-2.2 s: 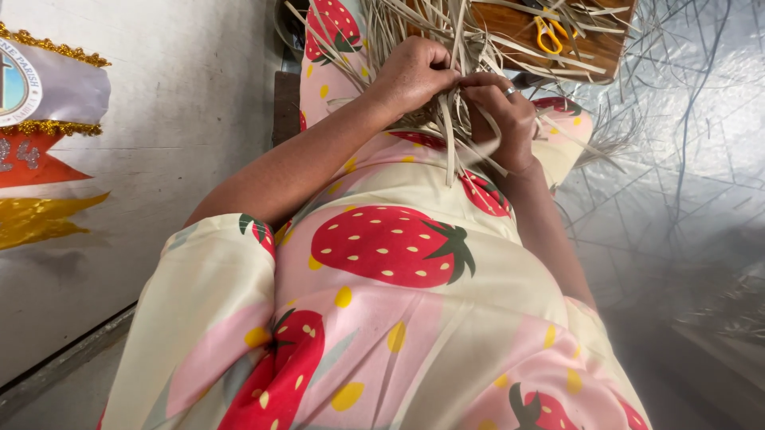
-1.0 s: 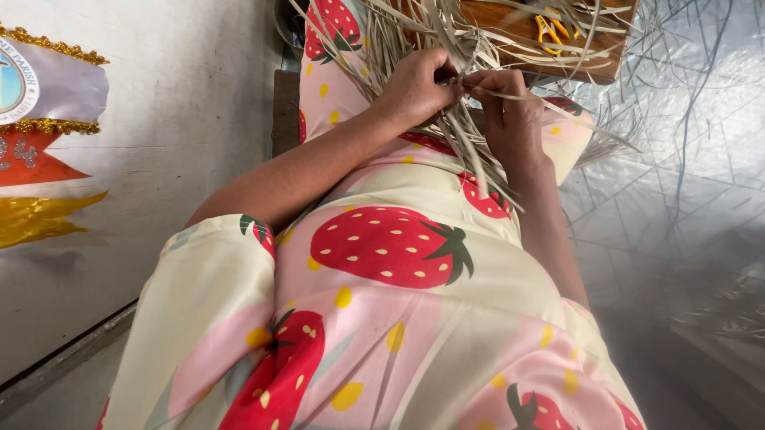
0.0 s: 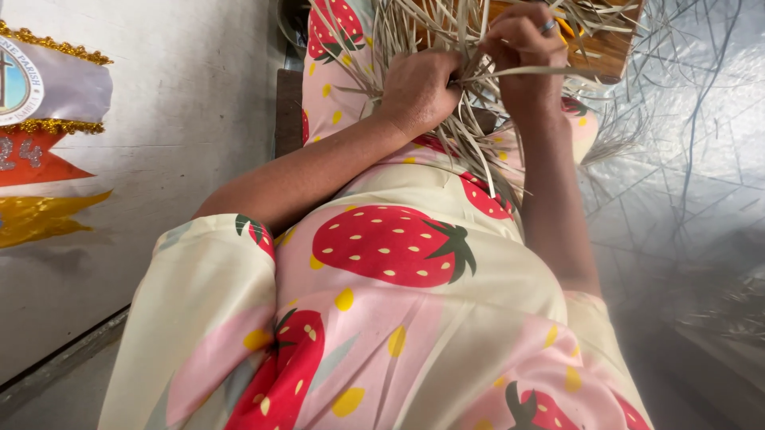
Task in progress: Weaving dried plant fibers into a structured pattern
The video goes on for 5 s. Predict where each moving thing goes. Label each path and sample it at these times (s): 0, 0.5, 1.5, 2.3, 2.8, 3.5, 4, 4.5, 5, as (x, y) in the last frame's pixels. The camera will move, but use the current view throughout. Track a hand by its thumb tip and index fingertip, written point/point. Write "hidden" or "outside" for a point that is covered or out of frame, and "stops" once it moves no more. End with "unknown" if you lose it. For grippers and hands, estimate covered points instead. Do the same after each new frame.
woven bundle of dried palm strips: (464, 79) (457, 70) (462, 80) (453, 81) (454, 76) (451, 72) (446, 65) (440, 73) (454, 71)
left hand: (450, 87)/(460, 84) (457, 70)/(459, 62) (457, 89)/(455, 94) (452, 76)/(421, 87) (446, 77)/(444, 84) (444, 81)/(439, 84) (437, 54)/(420, 70) (443, 72)/(428, 78) (440, 82)/(437, 82)
right hand: (483, 34)/(494, 40) (471, 47)/(472, 44) (473, 61)/(477, 79) (460, 118)/(465, 111) (472, 90)/(474, 82) (464, 51)/(461, 20) (446, 100)/(447, 102) (456, 76)/(455, 76) (485, 17)/(490, 22)

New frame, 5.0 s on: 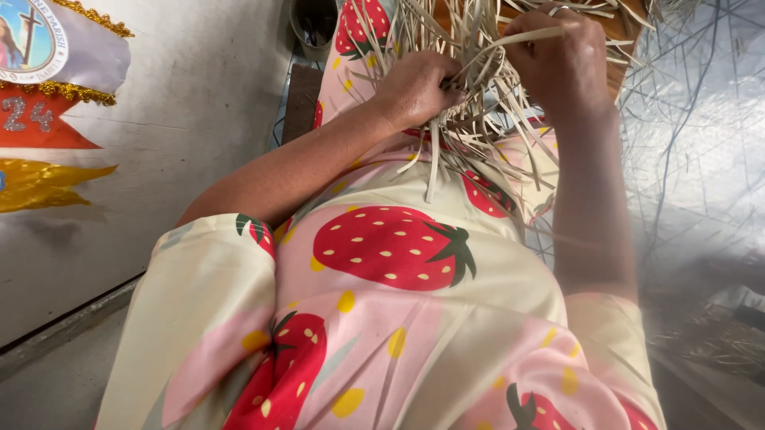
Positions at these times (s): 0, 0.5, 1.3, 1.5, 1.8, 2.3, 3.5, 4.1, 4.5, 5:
woven bundle of dried palm strips: (471, 81) (467, 67) (467, 43) (459, 54) (463, 74) (455, 82) (447, 77) (457, 81) stops
left hand: (457, 90)/(453, 90) (454, 69)/(458, 67) (452, 59)/(440, 46) (453, 54)/(459, 42) (459, 80)/(454, 72) (452, 83)/(422, 88) (450, 83)/(444, 73) (446, 89)/(424, 82) (440, 90)/(433, 80) (429, 102)/(426, 103)
right hand: (506, 33)/(510, 38) (620, 14)/(613, 21) (429, 102)/(417, 87) (411, 112)/(418, 113) (470, 137)/(470, 124) (467, 127)/(477, 139) (450, 88)/(448, 76) (374, 153)/(370, 150) (397, 176)/(373, 169) (470, 106)/(460, 65)

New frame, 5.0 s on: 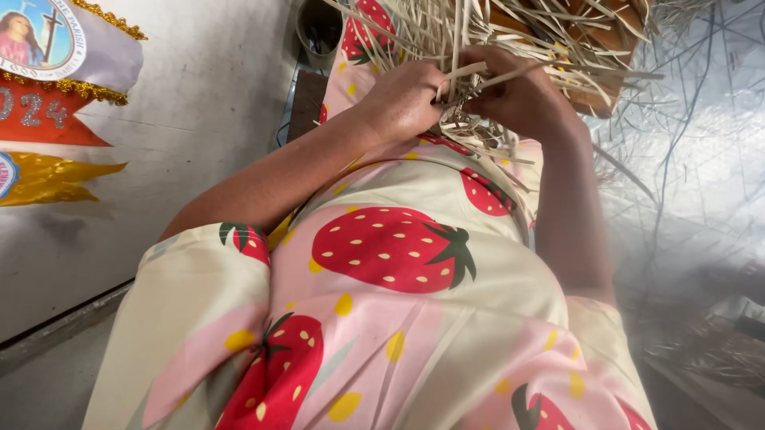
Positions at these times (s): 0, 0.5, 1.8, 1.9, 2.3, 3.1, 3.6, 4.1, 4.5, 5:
woven bundle of dried palm strips: (459, 86) (452, 79) stops
left hand: (433, 105)/(430, 106) (433, 80)/(426, 82) (434, 80)/(408, 82) (434, 79)/(410, 78) (427, 79)/(404, 83) (433, 79)/(411, 81) (430, 80)/(408, 82) stops
right hand: (473, 109)/(464, 68) (462, 84)/(452, 75) (458, 79)/(453, 84) (459, 80)/(453, 81) (459, 81)/(449, 83) (486, 62)/(456, 75) (477, 70)/(464, 78) (465, 67)/(460, 75) stops

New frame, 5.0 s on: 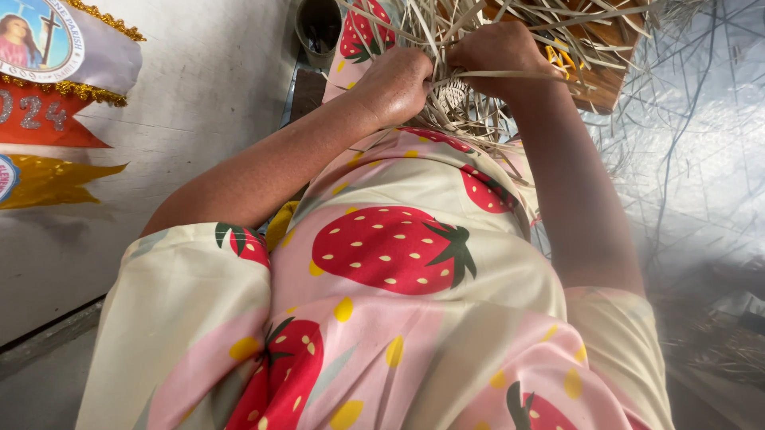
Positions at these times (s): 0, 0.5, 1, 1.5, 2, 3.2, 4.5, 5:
left hand: (426, 86)/(407, 90) (425, 85)/(406, 92) (433, 86)/(412, 97) (423, 94)/(425, 84) (436, 89)/(423, 91) (397, 108)/(403, 111) (386, 91)/(380, 85) (354, 46)/(354, 34)
right hand: (467, 65)/(463, 73) (464, 67)/(455, 77) (454, 75)/(443, 67) (456, 88)/(444, 80) (457, 86)/(444, 82) (447, 98)/(443, 95) (454, 96)/(454, 90) (456, 92)/(452, 86)

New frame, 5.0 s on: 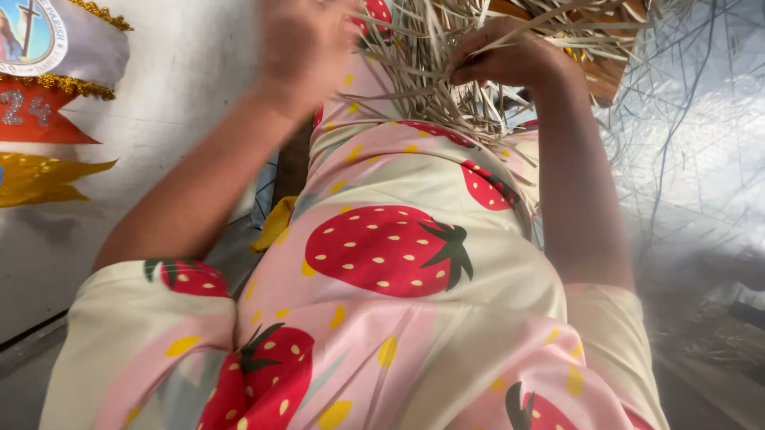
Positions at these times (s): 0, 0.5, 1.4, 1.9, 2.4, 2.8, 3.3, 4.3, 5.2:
left hand: (349, 33)/(349, 21) (416, 102)/(402, 92) (440, 77)/(423, 85) (436, 79)/(418, 81) (446, 75)/(423, 78) (441, 79)/(412, 74) (440, 72)/(441, 73) (451, 90)/(446, 90) (425, 79)/(416, 86)
right hand: (454, 82)/(450, 76) (457, 85)/(448, 81) (451, 54)/(455, 55) (454, 58)/(457, 61) (458, 58)/(461, 57) (457, 69)/(458, 63) (467, 74)/(475, 76) (461, 91)/(463, 78) (455, 78)/(459, 64)

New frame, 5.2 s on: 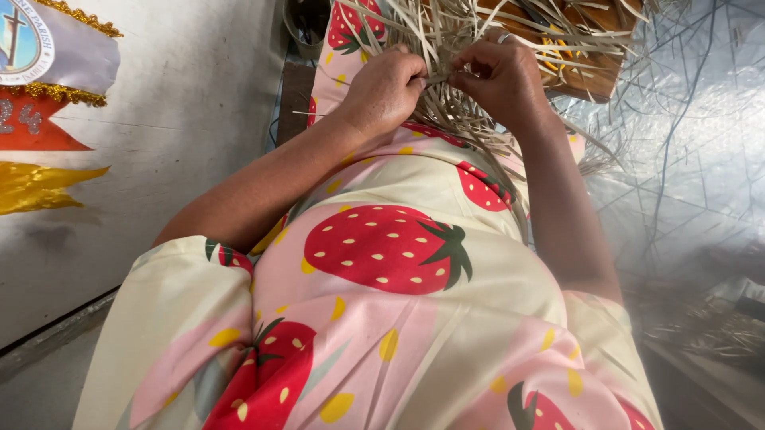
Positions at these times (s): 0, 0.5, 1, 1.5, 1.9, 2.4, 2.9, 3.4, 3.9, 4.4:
woven bundle of dried palm strips: (442, 81) (442, 81) (444, 83) (446, 80) (446, 79) (448, 79) (448, 76) (446, 80) (452, 85) (458, 86)
left hand: (420, 81)/(410, 89) (428, 87)/(422, 93) (433, 86)/(422, 86) (431, 81)/(425, 80) (424, 78)/(421, 80) (430, 81)/(433, 82) (432, 79)/(434, 80) (433, 95)/(429, 94) (439, 96)/(427, 105) (449, 99)/(452, 98)
right hand: (449, 80)/(453, 66) (451, 78)/(453, 57) (443, 88)/(447, 77) (442, 83)/(446, 80) (443, 85)/(450, 80) (441, 87)/(453, 75) (439, 85)/(452, 79) (443, 89)/(453, 83) (453, 89)/(454, 81) (457, 90)/(459, 72)

